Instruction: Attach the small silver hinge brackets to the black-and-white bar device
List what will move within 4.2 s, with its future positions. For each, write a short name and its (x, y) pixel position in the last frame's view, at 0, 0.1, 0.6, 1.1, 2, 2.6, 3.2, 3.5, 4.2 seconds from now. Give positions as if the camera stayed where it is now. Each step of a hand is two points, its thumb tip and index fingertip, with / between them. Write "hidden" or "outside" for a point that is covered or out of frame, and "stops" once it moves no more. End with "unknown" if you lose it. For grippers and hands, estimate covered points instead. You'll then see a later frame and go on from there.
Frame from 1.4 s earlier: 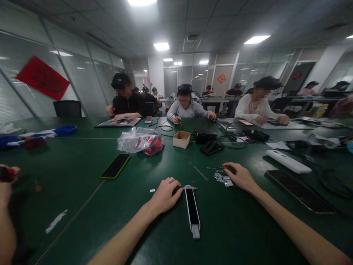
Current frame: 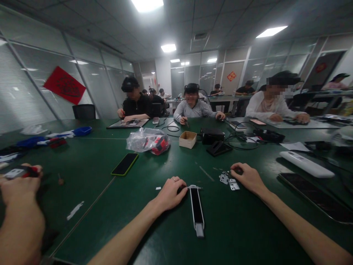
small silver hinge piece: (232, 170) (232, 166) (207, 176) (199, 184) (200, 187) (198, 186) (198, 185) hidden hidden
right hand: (231, 171)/(231, 170) (232, 169)/(231, 167) (212, 179)/(207, 178) (205, 186)/(198, 185) (202, 190)/(200, 188) (200, 190)/(197, 188) (201, 190)/(198, 188) (204, 187)/(199, 182) (240, 178)/(237, 178)

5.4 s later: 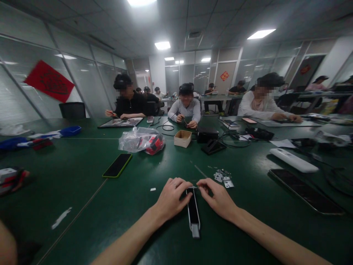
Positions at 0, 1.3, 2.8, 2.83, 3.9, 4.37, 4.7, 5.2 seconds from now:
small silver hinge piece: hidden hidden hidden hidden hidden hidden (227, 169) (203, 178)
left hand: (189, 192)/(192, 187) (181, 188)/(184, 189) stops
right hand: (201, 187)/(197, 186) (200, 190)/(196, 188) (198, 192)/(195, 187) (199, 192)/(195, 187) (228, 172)/(227, 173) (229, 170)/(228, 172) (229, 170)/(227, 170) (209, 182)/(204, 181)

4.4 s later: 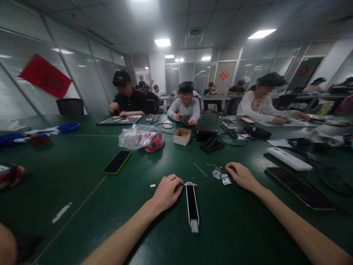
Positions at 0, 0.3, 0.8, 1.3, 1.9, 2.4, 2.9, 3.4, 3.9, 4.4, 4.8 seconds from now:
small silver hinge piece: hidden (225, 166) (201, 175) (196, 183) stops
right hand: (227, 168)/(226, 169) (227, 168)/(225, 167) (207, 179)/(203, 177) (200, 184)/(196, 183) (200, 187)/(196, 185) (200, 187)/(196, 185) (200, 187)/(196, 185) (199, 186)/(195, 184) stops

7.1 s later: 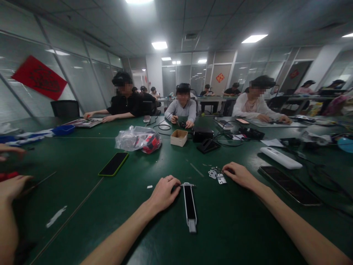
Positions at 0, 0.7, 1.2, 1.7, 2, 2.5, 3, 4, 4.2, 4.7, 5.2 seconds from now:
small silver hinge piece: hidden hidden hidden hidden hidden (225, 170) (209, 173) (192, 184) stops
right hand: (225, 171)/(223, 172) (227, 172)/(224, 172) (224, 170)/(222, 171) (224, 168)/(225, 171) (224, 169)/(225, 172) (226, 171)/(224, 172) (210, 176)/(209, 178) (196, 183)/(192, 185) (196, 185)/(191, 184) (194, 187)/(191, 184) (194, 187)/(191, 185)

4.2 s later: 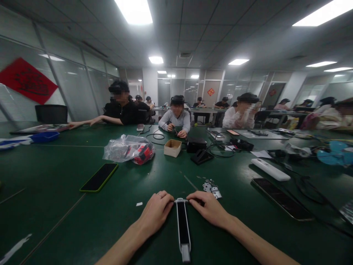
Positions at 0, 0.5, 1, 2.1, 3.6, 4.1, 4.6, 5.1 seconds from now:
small silver hinge piece: hidden hidden hidden hidden (217, 179) (190, 197) (190, 200) (189, 200)
right hand: (190, 200)/(186, 200) (189, 203)/(185, 199) (189, 203)/(185, 201) (223, 177)/(219, 176) (218, 181)/(217, 181) (193, 199)/(189, 198) (193, 203)/(189, 201) (192, 205)/(189, 201)

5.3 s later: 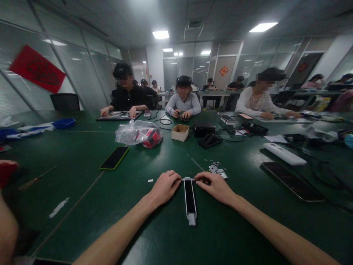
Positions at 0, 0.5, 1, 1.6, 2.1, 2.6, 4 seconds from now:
right hand: (198, 183)/(195, 180) (198, 183)/(195, 181) (197, 182)/(194, 180) (196, 183)/(193, 178) (195, 183)/(192, 179) (226, 162)/(222, 161) (227, 166)/(227, 167)

